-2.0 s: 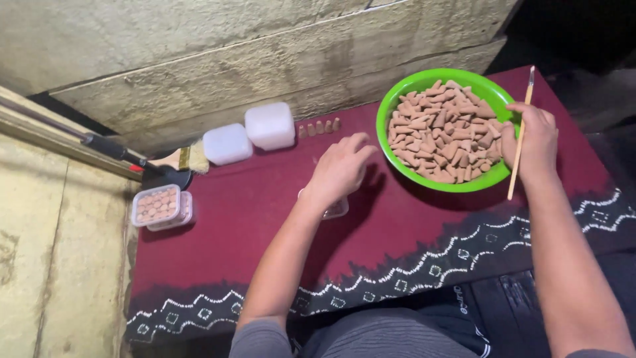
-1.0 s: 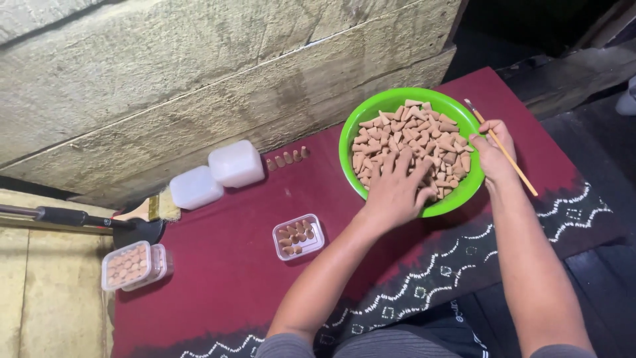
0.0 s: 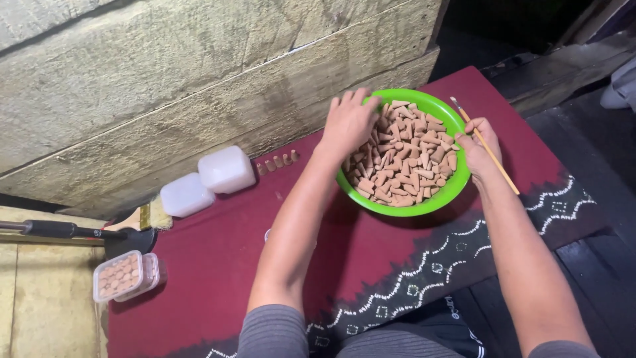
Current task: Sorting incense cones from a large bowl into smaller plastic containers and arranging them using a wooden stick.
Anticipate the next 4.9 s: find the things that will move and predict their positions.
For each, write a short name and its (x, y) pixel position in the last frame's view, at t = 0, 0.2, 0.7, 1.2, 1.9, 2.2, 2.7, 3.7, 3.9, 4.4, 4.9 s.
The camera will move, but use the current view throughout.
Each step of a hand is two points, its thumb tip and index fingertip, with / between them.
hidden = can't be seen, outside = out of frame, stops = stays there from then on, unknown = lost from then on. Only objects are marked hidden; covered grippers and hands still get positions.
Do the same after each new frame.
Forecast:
thin wooden paintbrush: (485, 145) (485, 146) (484, 146) (483, 146) (486, 146) (488, 145) (484, 145) (334, 215) stops
green bowl of incense cones: (402, 152) (401, 153) (400, 152) (399, 152) (401, 152) (401, 151) (401, 151) (377, 161) stops
left hand: (378, 116)/(378, 104) (379, 146)/(378, 139) (387, 157)/(383, 143) (414, 157)/(402, 129) (429, 182)/(430, 156) (444, 172)/(453, 142) (370, 131)/(371, 131) (253, 194)/(256, 186) (258, 196)/(258, 187) (269, 197)/(264, 185) (267, 195)/(262, 181)
right hand: (462, 137)/(471, 129) (461, 137)/(470, 129) (461, 137)/(469, 129) (464, 136)/(471, 129) (465, 135)/(473, 129) (467, 132)/(471, 129) (465, 134)/(468, 129) (299, 200)/(293, 196) (300, 201)/(295, 201) stops

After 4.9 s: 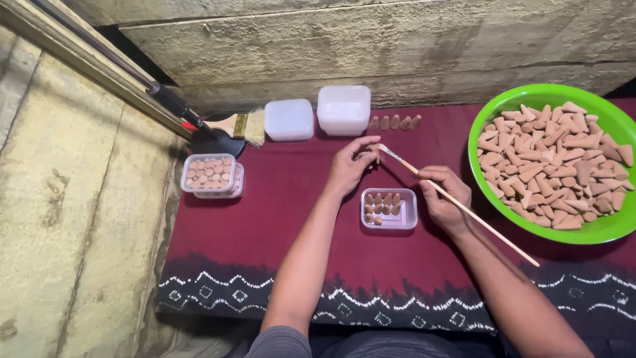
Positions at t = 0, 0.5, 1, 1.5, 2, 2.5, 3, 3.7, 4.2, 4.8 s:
thin wooden paintbrush: (459, 205) (454, 214) (462, 218) (455, 215) (456, 220) (456, 218) (453, 221) (455, 220) (455, 220) (452, 225)
right hand: (422, 179)/(421, 174) (411, 185)/(407, 182) (417, 187)/(413, 183) (416, 184)/(413, 180) (409, 190)/(406, 188) (419, 185)/(415, 181) (411, 190)/(407, 186) (410, 191)/(406, 186) (415, 189)/(410, 184) (406, 193)/(402, 189)

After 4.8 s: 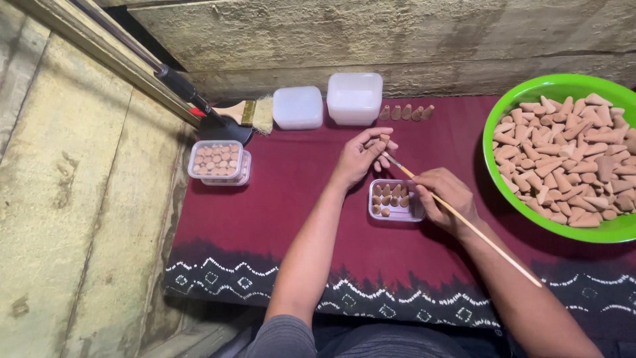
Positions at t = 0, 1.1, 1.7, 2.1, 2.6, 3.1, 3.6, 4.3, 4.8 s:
thin wooden paintbrush: (463, 220) (459, 216) (458, 217) (459, 216) (460, 224) (489, 211) (505, 202) (489, 214) (483, 215)
left hand: (384, 142)/(390, 129) (382, 141)/(389, 129) (382, 144)/(388, 132) (383, 145)/(388, 132) (382, 142)/(389, 131) (388, 148)/(391, 129) (391, 154)/(395, 140) (388, 150)/(392, 139) (387, 150)/(391, 139)
right hand: (416, 186)/(412, 181) (421, 184)/(418, 178) (420, 184)/(417, 177) (421, 185)/(418, 177) (415, 192)/(412, 187) (444, 175)/(438, 174) (449, 165)/(444, 168) (439, 176)/(437, 177) (438, 176)/(434, 177)

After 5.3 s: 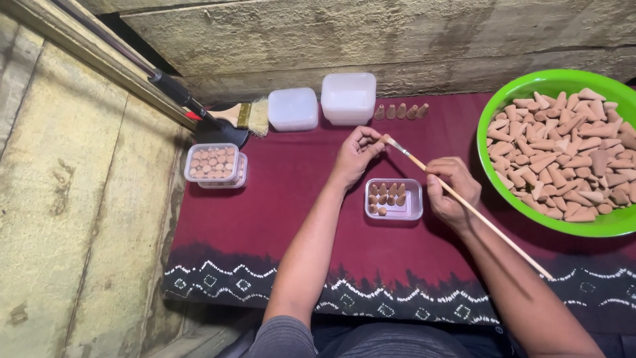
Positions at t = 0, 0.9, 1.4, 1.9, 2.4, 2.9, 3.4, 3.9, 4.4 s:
right hand: (431, 171)/(427, 171) (421, 175)/(418, 175) (425, 175)/(421, 171) (425, 177)/(420, 172) (417, 181)/(414, 180) (421, 180)/(418, 176) (418, 180)/(414, 177) (424, 178)/(420, 172) (421, 182)/(416, 180)

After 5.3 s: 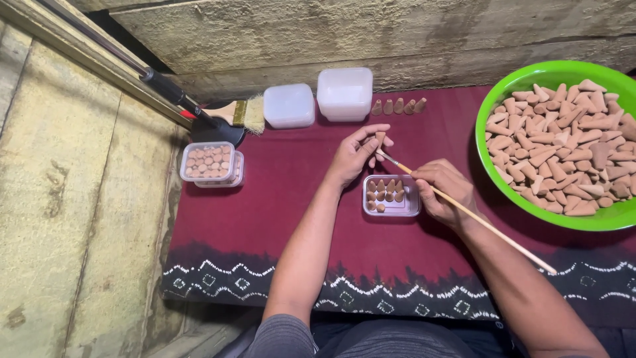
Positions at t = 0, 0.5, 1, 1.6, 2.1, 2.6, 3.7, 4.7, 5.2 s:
thin wooden paintbrush: (467, 212) (468, 211) (477, 178) (481, 167) (481, 167) (480, 166) (459, 188) (466, 187) (491, 197)
brown incense cone: (381, 138) (381, 138) (384, 138) (400, 191) hidden hidden hidden hidden (390, 212)
left hand: (379, 139)/(388, 125) (378, 139)/(387, 129) (373, 136)/(379, 128) (394, 187)/(395, 182) (400, 210)/(394, 208) (397, 206)/(390, 209) (381, 209)/(381, 210) (384, 209)/(386, 206) (367, 185)/(351, 194)
right hand: (416, 180)/(411, 177) (420, 178)/(414, 175) (437, 152)/(428, 152) (439, 147)/(429, 149) (438, 147)/(428, 149) (437, 148)/(428, 149) (427, 161)/(419, 158) (433, 159)/(422, 156) (453, 163)/(437, 158)

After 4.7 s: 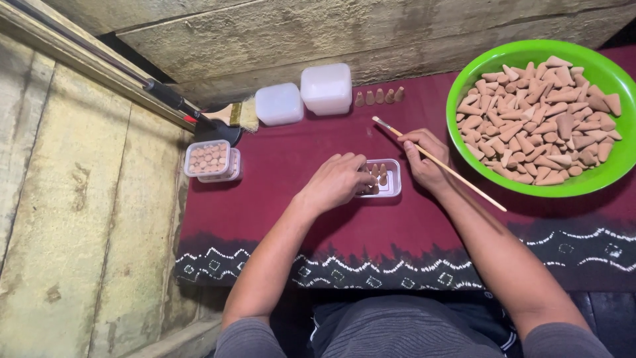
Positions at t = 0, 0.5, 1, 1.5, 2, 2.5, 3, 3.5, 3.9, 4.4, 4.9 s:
thin wooden paintbrush: (439, 163) (456, 169) outside (631, 128) (609, 135) stops
green bowl of incense cones: (540, 118) (540, 118) (535, 124) (528, 127) (506, 139) (504, 139) (505, 138) (505, 138) (506, 138) (509, 139) (503, 138)
left hand: (366, 190)/(368, 187) (345, 166)/(332, 176) (437, 136)/(431, 135) (590, 139)/(595, 110) (498, 144)/(495, 134) (487, 112)/(489, 104) (551, 198)/(552, 149) (535, 179)/(569, 151) (528, 170)/(565, 147) (505, 103)/(525, 66) (487, 148)/(490, 118)
right hand: (407, 139)/(398, 138) (420, 140)/(406, 136) (622, 113)/(628, 91) (633, 123)/(628, 112) (609, 118)/(608, 112) stops

